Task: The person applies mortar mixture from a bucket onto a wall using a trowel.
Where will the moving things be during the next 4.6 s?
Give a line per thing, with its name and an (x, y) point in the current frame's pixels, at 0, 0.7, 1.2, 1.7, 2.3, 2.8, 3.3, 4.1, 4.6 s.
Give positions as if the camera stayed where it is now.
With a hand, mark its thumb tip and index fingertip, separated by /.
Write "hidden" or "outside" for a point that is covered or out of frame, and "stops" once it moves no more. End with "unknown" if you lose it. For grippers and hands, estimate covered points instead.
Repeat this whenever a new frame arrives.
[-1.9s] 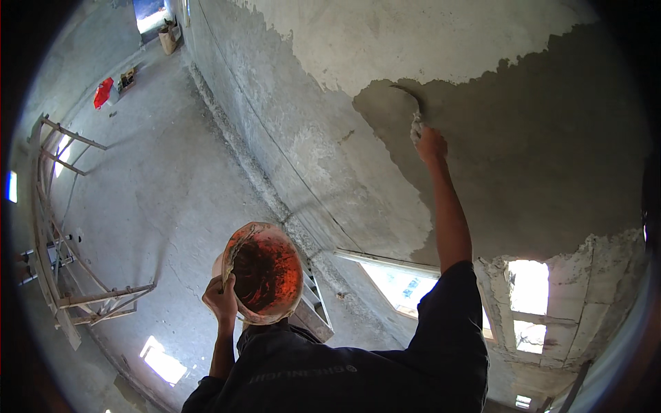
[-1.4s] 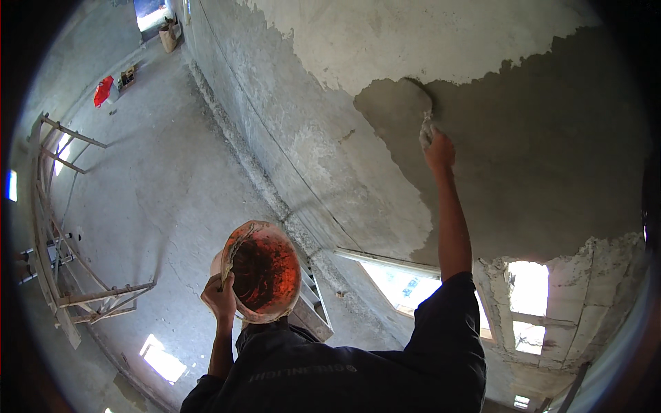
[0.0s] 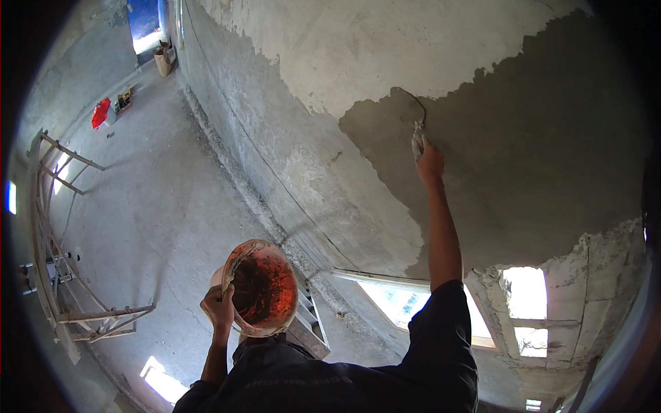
orange mortar bucket: (258, 288) (285, 274) (322, 289) (325, 294) (323, 290) (328, 299) (270, 298) (253, 308) (248, 316)
mortar-covered metal trowel: (415, 112) (394, 259) (317, 288) (312, 278) (303, 283) (352, 325) (401, 174) (441, 156) (431, 121)
left hand: (230, 288)/(226, 297) (254, 264)/(247, 265) (287, 274)/(280, 275) (291, 266)/(289, 266) (300, 247)/(296, 247) (299, 272)/(291, 269) (236, 288)/(231, 289) (216, 305)/(213, 313) (217, 314)/(214, 321)
right hand: (415, 142)/(423, 137) (394, 302)/(401, 296) (315, 314)/(305, 325) (301, 302)/(304, 300) (318, 309)/(311, 302) (358, 364)/(350, 350) (389, 219)/(394, 210) (436, 184)/(435, 185) (431, 152)/(432, 160)

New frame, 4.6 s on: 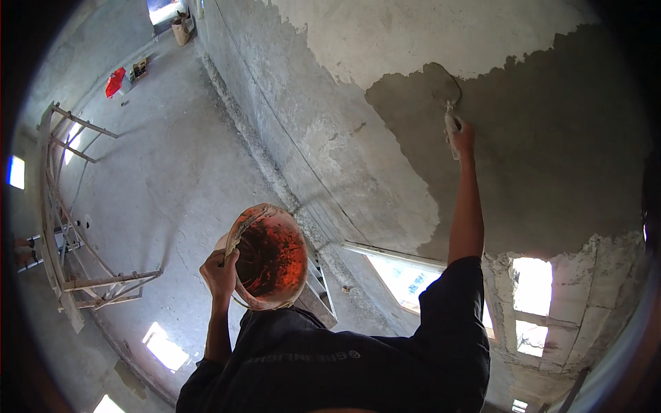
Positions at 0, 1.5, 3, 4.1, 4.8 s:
orange mortar bucket: (264, 256) (274, 256) (280, 245) (350, 258) (342, 253)
mortar-covered metal trowel: (447, 91) (421, 85) (506, 120) (325, 242) (348, 261)
left hand: (234, 253)/(230, 261) (245, 250)/(240, 256) (251, 240)/(245, 244) (320, 235)/(311, 235) (313, 221)/(305, 220)
right hand: (446, 118)/(447, 126) (422, 110)/(432, 108) (485, 160)/(495, 155) (325, 270)/(318, 271) (350, 303)/(337, 300)

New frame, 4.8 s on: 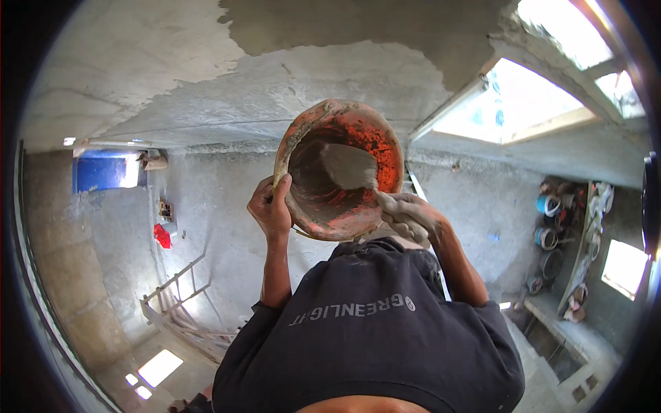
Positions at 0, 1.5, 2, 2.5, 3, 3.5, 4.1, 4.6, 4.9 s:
orange mortar bucket: (339, 170) (339, 166) (309, 147) (300, 203) (304, 225) (311, 218) (313, 223) stops
mortar-covered metal trowel: (354, 170) (313, 165) (361, 136) (284, 31) (270, 1) (261, 11) (267, 13) outside (270, 21)
left hand: (284, 177)/(284, 180) (271, 181)/(273, 182) (262, 170)/(265, 171) (280, 226)/(283, 230) (286, 250)/(294, 257) (292, 242)/(297, 248) (295, 244)/(301, 250) stops
right hand: (391, 203)/(382, 208) (342, 204)/(345, 191) (387, 174)/(386, 157) (311, 56)/(310, 42) (295, 14)/(308, 14) (281, 21)/(291, 11) (287, 24)/(297, 17) (312, 14)/(323, 9) (290, 28)/(301, 22)

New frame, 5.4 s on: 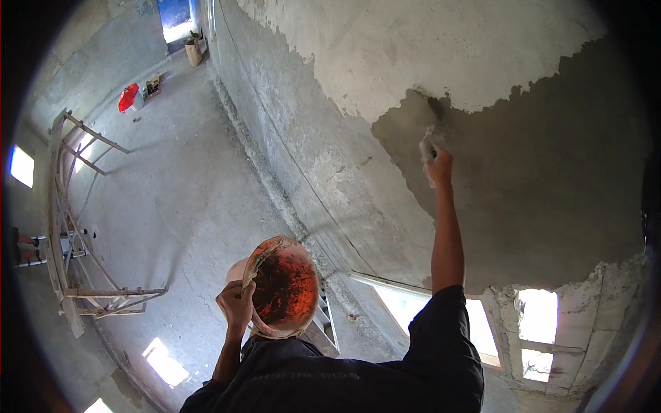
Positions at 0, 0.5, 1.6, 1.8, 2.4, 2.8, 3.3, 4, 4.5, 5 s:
orange mortar bucket: (277, 287) (275, 287) (293, 271) (302, 258) (335, 277) (347, 281) (345, 280) (343, 279) (316, 249) (262, 261)
mortar-covered metal trowel: (428, 118) (438, 110) (419, 188) (366, 286) (320, 277) (302, 262) (326, 261) (327, 269) (356, 267) (426, 137)
left hand: (251, 285)/(247, 292) (250, 285)/(245, 292) (259, 265)/(255, 268) (258, 254)/(255, 258) (294, 258)/(284, 260) (307, 273)/(295, 272) (301, 259)/(293, 259) (297, 249)/(292, 248) (281, 232)/(274, 236) (228, 255)/(226, 261)
right hand: (424, 142)/(429, 146) (428, 141)/(432, 145) (426, 232)/(430, 224) (387, 297)/(383, 291) (321, 302)/(310, 314) (306, 288)/(297, 291) (328, 292)/(310, 301) (323, 310)/(312, 306) (354, 304)/(367, 289) (416, 180)/(427, 172)

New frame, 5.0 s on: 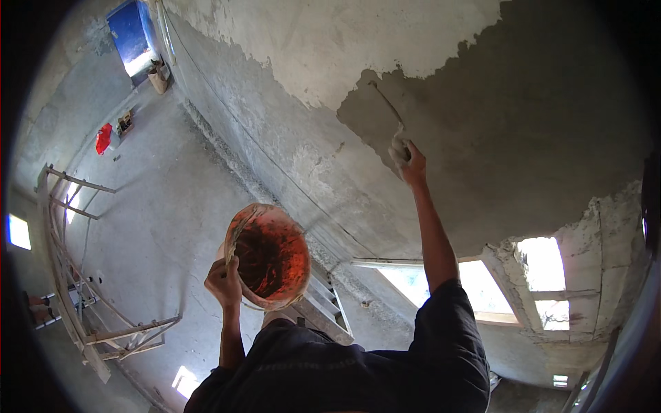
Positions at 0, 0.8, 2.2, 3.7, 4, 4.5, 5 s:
orange mortar bucket: (266, 257) (270, 263) (273, 271) (294, 254) (310, 248) (330, 256) (328, 256)
mortar-covered metal trowel: (393, 109) (416, 110) (392, 101) (378, 221) (310, 268) (292, 247) (300, 239)
left hand: (233, 259)/(233, 266) (238, 267)/(238, 274) (248, 273)/(246, 281) (261, 250)/(255, 254) (271, 237)/(264, 243) (293, 248)/(282, 250) (282, 229)/(279, 227)
right hand: (392, 150)/(401, 141) (413, 141)/(421, 142) (400, 129)/(411, 126) (383, 265)/(387, 257) (329, 294)/(321, 296) (300, 271)/(285, 267) (316, 272)/(301, 273)

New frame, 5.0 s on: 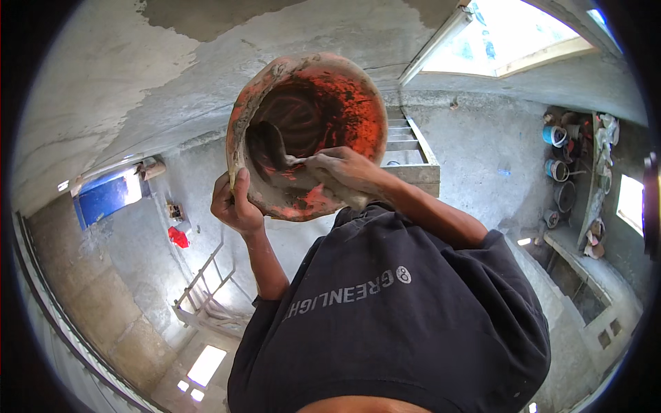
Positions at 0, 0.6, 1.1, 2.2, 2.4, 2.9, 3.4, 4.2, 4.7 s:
orange mortar bucket: (307, 136) (308, 139) (312, 145) (298, 138) (296, 133) (289, 133) (280, 112) (289, 135) (297, 175)
mortar-covered metal trowel: (274, 151) (292, 134) (310, 163) (305, 152) (289, 146) (291, 132) (292, 119) (255, 23) outside
left hand: (241, 171)/(242, 169) (229, 156)/(234, 157) (240, 134)/(245, 142) (251, 141)/(249, 151) (243, 140)/(240, 147) (225, 160)/(222, 167) (213, 133)/(218, 141) (255, 155)/(260, 158) (272, 200)/(276, 204)
right hand: (315, 159)/(311, 169) (329, 138)/(326, 131) (346, 159)/(335, 151) (336, 162)/(333, 163) (322, 155)/(317, 154) (336, 146)/(327, 142) (349, 148)/(344, 122) (291, 37)/(289, 22) (234, 0)/outside

